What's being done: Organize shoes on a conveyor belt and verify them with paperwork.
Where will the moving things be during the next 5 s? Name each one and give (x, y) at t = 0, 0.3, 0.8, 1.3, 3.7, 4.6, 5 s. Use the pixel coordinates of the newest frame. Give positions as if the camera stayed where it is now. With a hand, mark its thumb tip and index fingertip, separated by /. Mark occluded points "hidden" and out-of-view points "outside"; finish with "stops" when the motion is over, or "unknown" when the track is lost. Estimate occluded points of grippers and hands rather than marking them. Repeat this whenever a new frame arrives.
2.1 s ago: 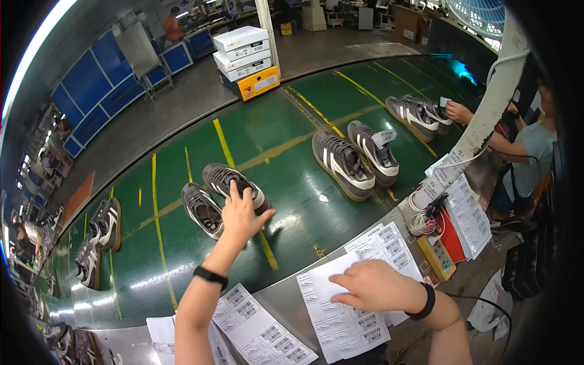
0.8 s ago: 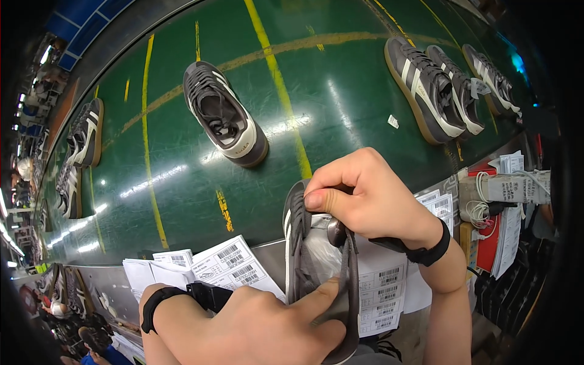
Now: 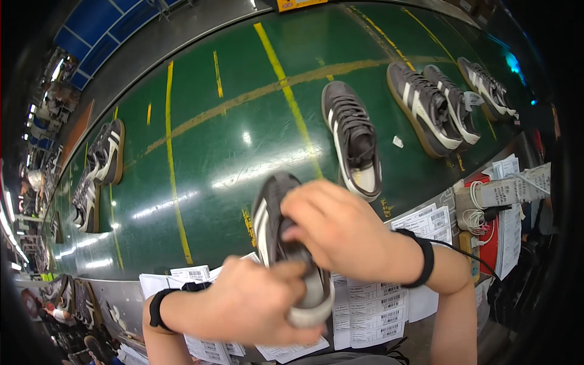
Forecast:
gray sneaker with white stripes: (290, 246) (291, 261) (284, 191) (313, 137) stops
white barcode label sheet: (283, 345) (283, 345) (283, 345) (254, 315) (229, 284) stops
left hand: (317, 323)/(278, 303) (304, 347)/(278, 321) (299, 312)/(288, 265) (244, 333)/(227, 310) unknown
right hand: (295, 237)/(293, 214) (307, 213)/(304, 214) (308, 162)/(290, 154) (282, 312)/(290, 305) unknown

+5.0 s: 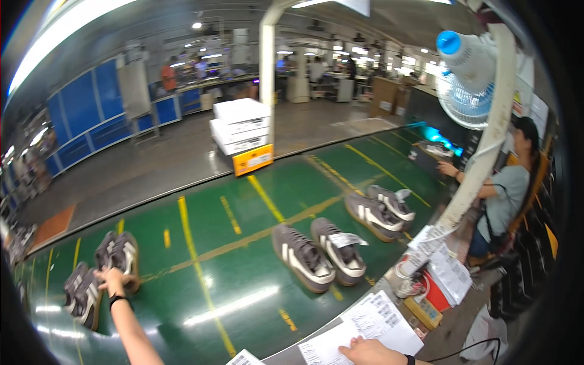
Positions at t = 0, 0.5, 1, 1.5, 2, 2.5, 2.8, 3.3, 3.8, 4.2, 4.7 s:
gray sneaker with white stripes: (126, 260) (141, 270) (236, 296) (249, 297) (279, 353) (276, 353) (275, 338) (268, 275) stops
gray sneaker with white stripes: (108, 255) (127, 294) (197, 288) (206, 293) (206, 293) (206, 293) (206, 293) (214, 305) (235, 362) (215, 314) (227, 305)
left hand: (123, 283)/(105, 277) (152, 274)/(144, 272) (227, 347)/(221, 322) (270, 342)/(256, 332) outside outside outside (238, 346)/(222, 336) outside (231, 354)/(218, 337) outside/(333, 347)
right hand: outside/(340, 351) outside/(336, 351) outside/(340, 353) (264, 311)/(261, 295) (273, 332)/(270, 333) (258, 326)/(264, 330) (271, 315)/(272, 314) (226, 309)/(221, 293) (225, 334)/(230, 335) (325, 325)/(326, 314) (349, 362)/(345, 349)

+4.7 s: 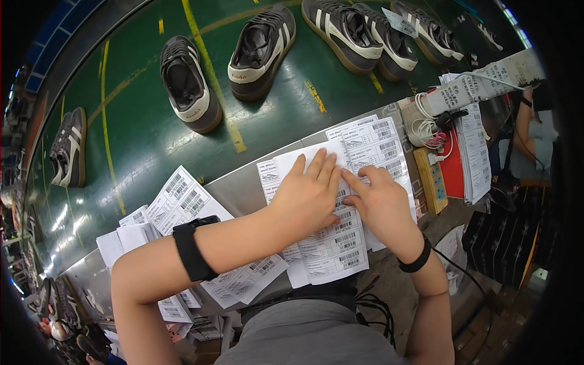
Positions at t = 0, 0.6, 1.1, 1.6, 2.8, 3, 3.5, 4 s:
gray sneaker with white stripes: (71, 147) (71, 147) (71, 147) (71, 147) (144, 113) (141, 116) (194, 188) (210, 195)
small white barcode label: hidden hidden (331, 196) hidden (285, 13) stops
left hand: (328, 211)/(335, 167) (316, 221)/(331, 182) (313, 195)/(331, 172) (324, 194)/(346, 170) (159, 172)/(142, 161) (152, 160)/(140, 159) (183, 255)/(166, 249) (184, 250)/(168, 244)
right hand: (349, 198)/(348, 176) (349, 204)/(344, 196) (349, 219)/(348, 210) (299, 279)/(300, 278) (187, 110)/(185, 92) (145, 115)/(140, 100) (149, 142)/(149, 142) (142, 141)/(155, 146)

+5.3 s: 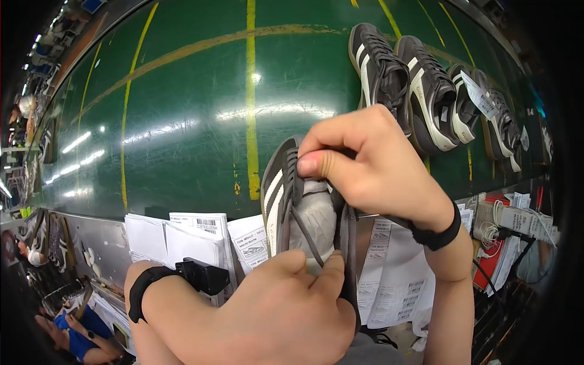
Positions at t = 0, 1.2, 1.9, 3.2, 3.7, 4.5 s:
gray sneaker with white stripes: (306, 228) (297, 98) (297, 98) (356, 95) (373, 107) (373, 107)
white barcode label sheet: (250, 248) (291, 280) outside (271, 325) (262, 320) (262, 320)
left hand: (332, 341)/(304, 324) (258, 280)/(242, 256) (277, 302)/(261, 247) (311, 267)/(313, 220) (332, 261)/(337, 223) unknown
right hand: (305, 163)/(310, 166) (334, 290)/(337, 285) (367, 298)/(386, 286) (364, 169)/(375, 144) (368, 279)/(381, 254) (350, 250)/(361, 236)

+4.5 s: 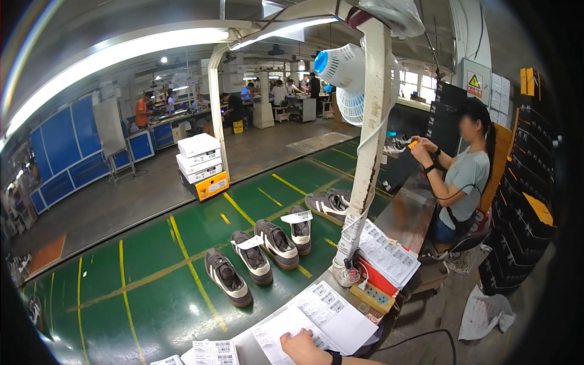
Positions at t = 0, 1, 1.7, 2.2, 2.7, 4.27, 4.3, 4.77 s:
right hand: (291, 347)/(288, 334) outside/(232, 341) (264, 349)/(262, 337) (255, 352)/(259, 339) (259, 349)/(263, 335) (259, 353)/(258, 340) stops

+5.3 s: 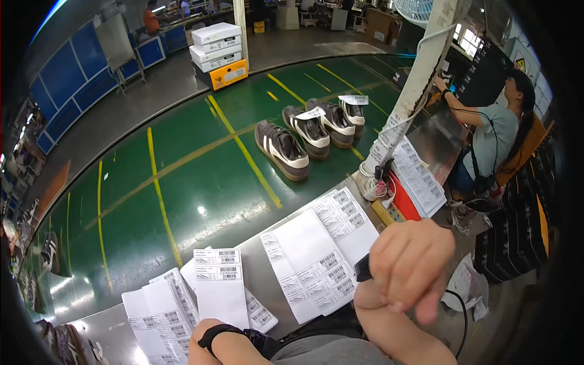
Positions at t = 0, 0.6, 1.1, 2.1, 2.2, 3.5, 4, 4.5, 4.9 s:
white barcode label sheet: (221, 290) (221, 290) (221, 290) (221, 290) (221, 290) (225, 301) (202, 282) (227, 283) (231, 274)
left hand: outside outside outside outside outside (233, 278)/(229, 273) (229, 277)/(227, 272) (241, 262)/(237, 255) (241, 260)/(236, 251)
right hand: (417, 334)/(392, 307) (430, 319)/(389, 320) (303, 242)/(307, 249) (282, 250)/(283, 238) (283, 250)/(284, 238) (281, 247)/(277, 236) (276, 252)/(269, 235) (295, 248)/(284, 224) (294, 243)/(280, 220)

